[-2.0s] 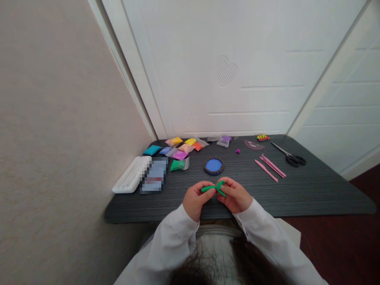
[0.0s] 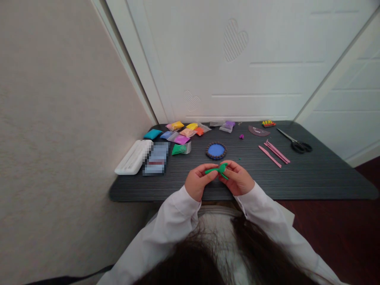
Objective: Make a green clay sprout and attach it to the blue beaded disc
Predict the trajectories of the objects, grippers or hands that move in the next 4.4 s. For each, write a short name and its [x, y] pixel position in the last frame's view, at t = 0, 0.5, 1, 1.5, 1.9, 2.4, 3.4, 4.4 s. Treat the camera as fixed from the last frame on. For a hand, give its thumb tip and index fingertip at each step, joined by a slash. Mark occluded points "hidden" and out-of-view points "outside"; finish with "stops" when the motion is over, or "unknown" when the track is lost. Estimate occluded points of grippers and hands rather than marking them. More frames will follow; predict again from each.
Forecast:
green clay sprout: [219, 169] [219, 166] [204, 156] [210, 157] [201, 172] [205, 166] [224, 186] [229, 180]
left hand: [216, 172]/[217, 167] [214, 171]/[213, 165] [200, 160]/[207, 161] [209, 164]/[209, 161] [203, 159]/[211, 154] [207, 155]/[218, 153] [216, 154]/[223, 143] [224, 159]/[228, 147]
right hand: [223, 170]/[224, 165] [229, 162]/[227, 159] [232, 160]/[229, 159] [215, 172]/[213, 162] [211, 181]/[206, 173] [218, 175]/[210, 168] [231, 161]/[229, 143] [239, 157]/[235, 143]

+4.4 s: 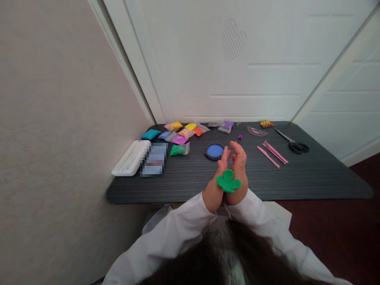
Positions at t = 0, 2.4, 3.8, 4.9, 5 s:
green clay sprout: [229, 181] [221, 174] [222, 177] [218, 186] [218, 186]
left hand: [223, 160]/[227, 148] [221, 161]/[219, 153] [214, 196]/[211, 174] unknown
right hand: [238, 159]/[234, 144] [222, 159]/[222, 149] [231, 191]/[232, 178] [225, 200]/[226, 189] [225, 200]/[226, 190]

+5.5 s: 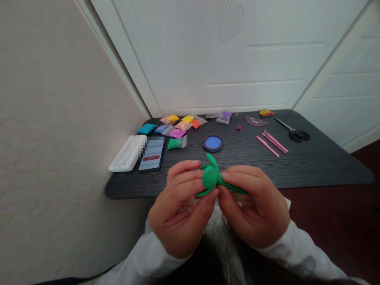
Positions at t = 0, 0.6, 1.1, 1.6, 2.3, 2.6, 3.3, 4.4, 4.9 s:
green clay sprout: [216, 178] [212, 167] [214, 166] [208, 160] [206, 160] [209, 159] [209, 161] [204, 159] [203, 162]
left hand: [213, 192]/[214, 184] [208, 181]/[199, 166] [213, 182]/[199, 149] [213, 166]/[214, 162] [211, 163]/[211, 161] [212, 165]/[213, 162] [213, 165]/[213, 163] [209, 163]/[210, 160] [212, 168]/[211, 160]
right hand: [221, 191]/[221, 181] [222, 179]/[222, 166] [220, 172]/[218, 167] [217, 168]/[215, 161] [215, 169]/[212, 159] [217, 169]/[213, 160] [217, 170]/[213, 161] [218, 172]/[217, 165] [217, 177]/[220, 162]

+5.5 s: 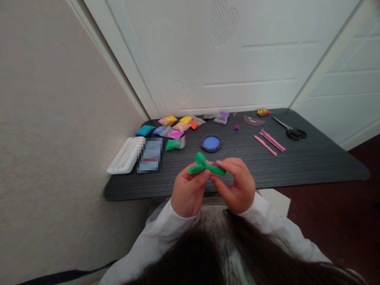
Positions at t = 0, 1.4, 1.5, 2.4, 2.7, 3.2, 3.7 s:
green clay sprout: [204, 165] [206, 166] [204, 165] [217, 172] [221, 177] stops
left hand: [209, 172]/[207, 164] [209, 171]/[207, 165] [208, 170]/[207, 165] [211, 178]/[216, 164] [215, 200]/[215, 175] [213, 194]/[218, 180] [215, 193]/[218, 179]
right hand: [214, 178]/[217, 164] [217, 177]/[218, 167] [218, 177]/[218, 166] [222, 177]/[220, 170] [228, 184]/[228, 174] [226, 188]/[230, 179] [225, 187]/[227, 181]

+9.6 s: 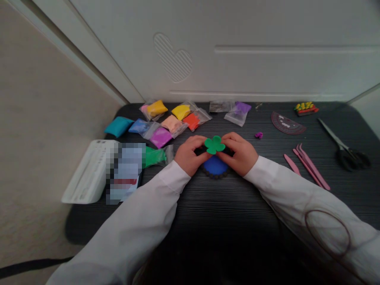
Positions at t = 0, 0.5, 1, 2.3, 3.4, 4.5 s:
left hand: [213, 153]/[215, 146] [214, 153]/[214, 145] [207, 148]/[210, 139] [216, 155]/[214, 145] [214, 151]/[215, 145] [213, 149]/[213, 144]
right hand: [218, 153]/[215, 148] [219, 153]/[215, 149] [253, 147]/[247, 141] [217, 147]/[217, 144] stops

